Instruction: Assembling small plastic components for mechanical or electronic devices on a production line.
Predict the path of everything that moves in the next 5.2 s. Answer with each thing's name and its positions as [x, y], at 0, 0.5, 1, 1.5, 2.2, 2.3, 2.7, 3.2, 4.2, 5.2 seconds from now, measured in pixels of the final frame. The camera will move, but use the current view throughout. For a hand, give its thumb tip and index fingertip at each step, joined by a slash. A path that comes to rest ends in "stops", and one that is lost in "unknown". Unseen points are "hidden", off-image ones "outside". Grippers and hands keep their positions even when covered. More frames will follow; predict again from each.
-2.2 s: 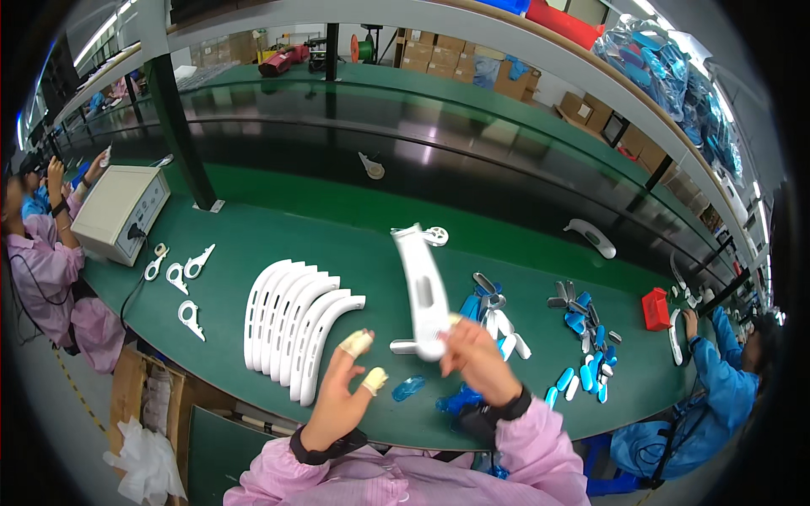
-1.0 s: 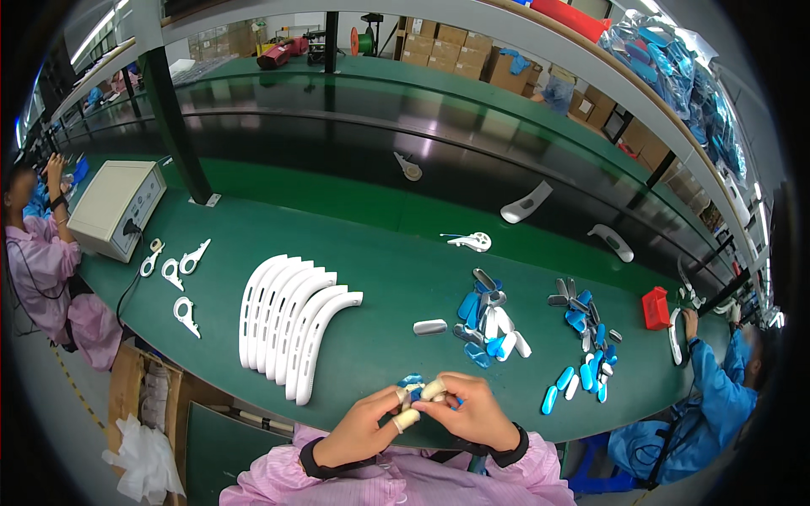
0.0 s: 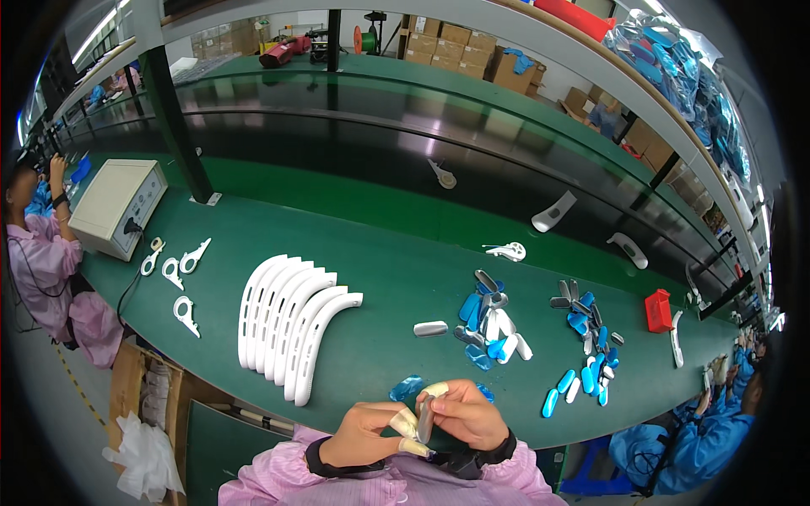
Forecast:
white curved plastic housing: [313, 335] [323, 332] [405, 372] [415, 374] [410, 350] [428, 316] [516, 216] stops
small grey oval insert: [425, 419] [459, 370] [436, 381] [416, 391] hidden hidden hidden hidden hidden hidden
small grey oval insert: [430, 329] [430, 329] [430, 329] [430, 329] [430, 329] [430, 330] [430, 332] [416, 364] [419, 400] [412, 387]
left hand: [418, 446]/[413, 435] [329, 376]/[329, 336] [384, 405]/[385, 350] [409, 417]/[394, 346] [399, 381]/[382, 331] [385, 379]/[380, 342] [381, 399]/[380, 367] [420, 412]/[408, 362] [416, 411]/[421, 384] [408, 397]/[413, 378]
right hand: [438, 399]/[423, 397] [474, 361]/[458, 355] [447, 377]/[440, 356] [426, 387]/[434, 360] [416, 400]/[413, 363] [443, 350]/[442, 325] [438, 330]/[438, 309] [417, 364]/[428, 362] [420, 404]/[426, 395] [465, 412]/[470, 392]

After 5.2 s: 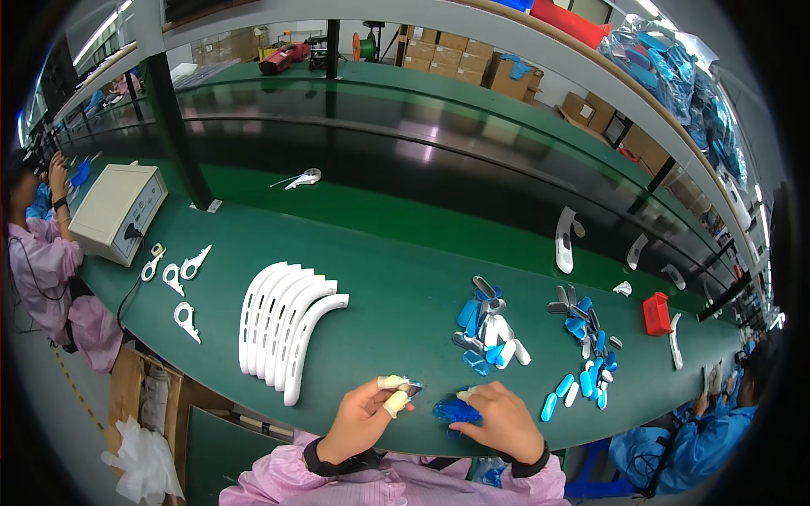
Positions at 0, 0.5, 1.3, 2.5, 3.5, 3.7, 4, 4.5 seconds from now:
white curved plastic housing: [301, 338] [301, 338] [301, 338] [375, 359] [412, 396] [420, 400] [417, 393] [432, 397]
small grey oval insert: [405, 391] [410, 411] [427, 410] [447, 388] [414, 407] [414, 406] [414, 403] [426, 405]
left hand: [402, 401]/[406, 382] [402, 416]/[385, 356] [409, 427]/[412, 421] [358, 407]/[344, 343] [411, 431]/[413, 380] [414, 436]/[418, 383] [409, 427]/[408, 375] [414, 422]/[411, 373]
right hand: [459, 416]/[464, 396] [421, 417]/[410, 390] [431, 408]/[417, 385] [452, 388]/[449, 370] [412, 420]/[407, 397] [413, 424]/[408, 397] [415, 404]/[448, 354] [422, 405]/[431, 373]

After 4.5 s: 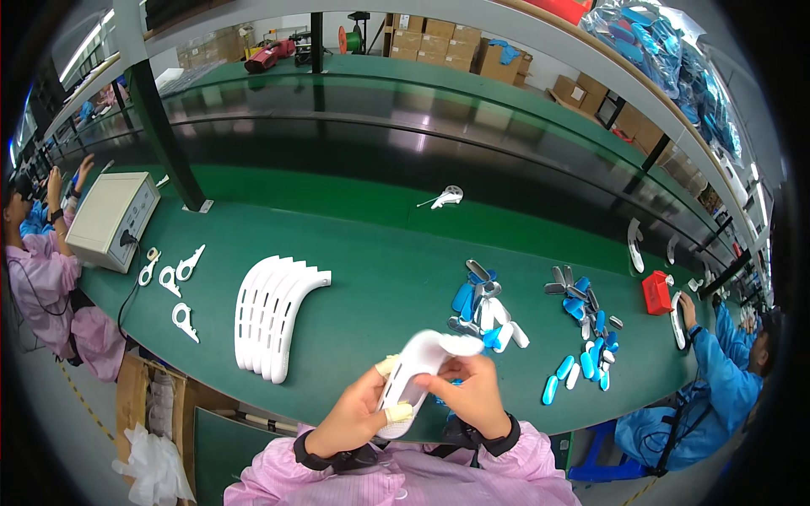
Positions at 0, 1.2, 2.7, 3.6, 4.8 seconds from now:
white curved plastic housing: [410, 377] [464, 243] stops
white curved plastic housing: [285, 319] [337, 328] [344, 332] stops
white curved plastic housing: [272, 315] [322, 322] [330, 328] stops
white curved plastic housing: [261, 311] [309, 317] [316, 323] stops
white curved plastic housing: [251, 307] [297, 315] [304, 321] stops
white curved plastic housing: [240, 305] [286, 312] [292, 319] stops
small grey oval insert: hidden [460, 289] [426, 389] [376, 367] [440, 406]
left hand: [406, 407]/[400, 358] [345, 374]/[325, 334] [418, 414]/[428, 392] [380, 378]/[384, 366] [406, 407]/[409, 399]
right hand: [412, 390]/[421, 358] [463, 294]/[467, 291] [420, 405]/[425, 397] [482, 381]/[490, 378] [439, 407]/[414, 379]

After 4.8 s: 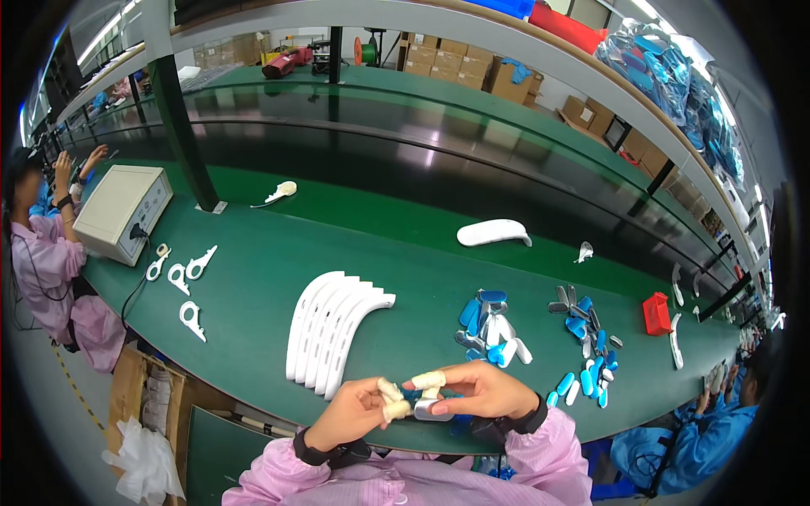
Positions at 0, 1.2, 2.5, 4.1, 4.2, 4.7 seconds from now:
white curved plastic housing: [344, 336] [344, 336] [406, 374] [529, 234] stops
white curved plastic housing: [330, 331] [330, 331] [330, 331] [373, 335] stops
white curved plastic housing: [318, 326] [318, 326] [318, 326] [362, 327] stops
white curved plastic housing: [306, 324] [306, 324] [306, 324] [349, 323] stops
white curved plastic housing: [295, 321] [295, 321] [295, 321] [335, 319] stops
small grey oval insert: [432, 410] [459, 379] [406, 389] hidden hidden hidden
small grey oval insert: hidden hidden hidden [509, 299] [482, 320] [427, 393]
left hand: [399, 410]/[402, 402] [396, 399]/[412, 361] [404, 415]/[397, 366] [368, 378]/[360, 346] [406, 399]/[398, 354] [422, 425]/[433, 388]
right hand: [430, 410]/[408, 381] [468, 378]/[463, 367] [418, 387]/[447, 344] [504, 311]/[509, 298] [481, 332]/[481, 323] [421, 410]/[429, 406]

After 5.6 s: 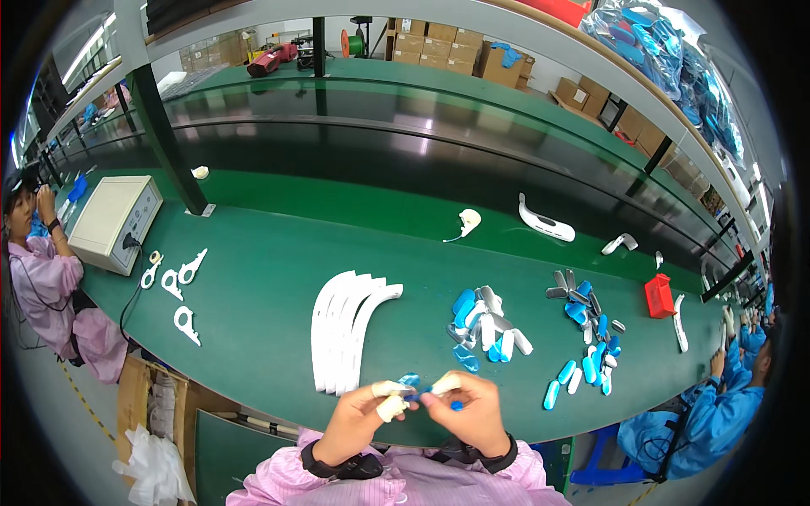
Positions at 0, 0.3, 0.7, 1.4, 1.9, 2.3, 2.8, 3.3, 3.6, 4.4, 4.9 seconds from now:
white curved plastic housing: [358, 329] [358, 329] [358, 329] [358, 329] [358, 329] [367, 327] [409, 360] [404, 371] [407, 383] [462, 213] [462, 213]
small grey oval insert: [408, 395] [395, 381] [405, 400] [420, 378] [425, 382] [447, 360] [421, 373] [409, 385] [415, 396] hidden hidden
left hand: [397, 405]/[407, 386] [391, 393]/[396, 379] [410, 410]/[400, 353] [409, 401]/[406, 394] [397, 398]/[393, 396] [375, 375]/[377, 332] [392, 406]/[384, 338] [412, 410]/[387, 341] [414, 417]/[397, 351] [338, 364]/[319, 326] [366, 375]/[360, 341]
right hand: [427, 398]/[435, 395] [470, 396]/[479, 388] [415, 406]/[406, 375] [435, 378]/[434, 359] [435, 376]/[419, 364] [459, 356]/[444, 345] [434, 372]/[431, 349] [420, 377]/[436, 341] [424, 390]/[426, 357] [468, 298]/[467, 275] [461, 332]/[460, 320]

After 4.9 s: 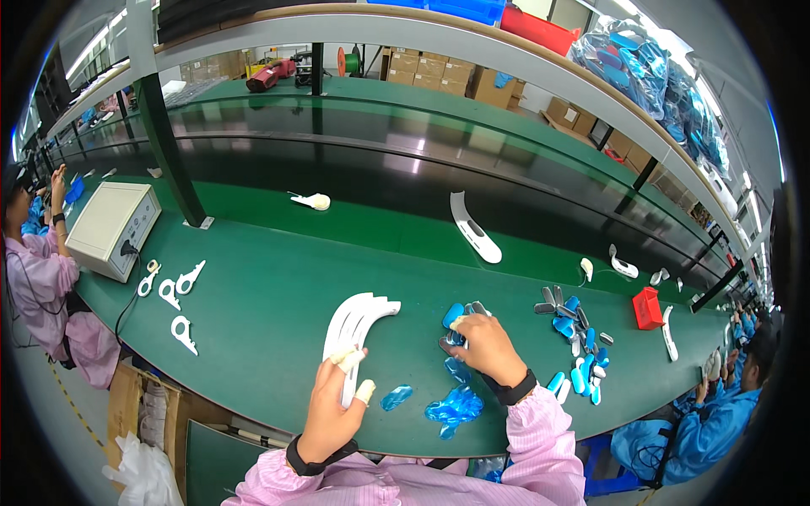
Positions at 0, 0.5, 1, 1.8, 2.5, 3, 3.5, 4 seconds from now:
small grey oval insert: hidden [467, 332] [412, 382] [396, 390] [425, 395] [460, 383] [472, 376] [432, 387]
left hand: [366, 387]/[360, 354] [384, 394]/[387, 367] [409, 398]/[407, 362] [395, 405]/[405, 385] [413, 419]/[415, 408] [400, 394]/[403, 382] [372, 394]/[373, 347] [418, 412]/[414, 405]
right hand: [455, 346]/[455, 335] [465, 332]/[465, 327] [420, 393]/[420, 380] [458, 392]/[468, 389] [441, 388]/[437, 385] [473, 373]/[463, 374] [491, 366]/[482, 364] [451, 379]/[442, 378]

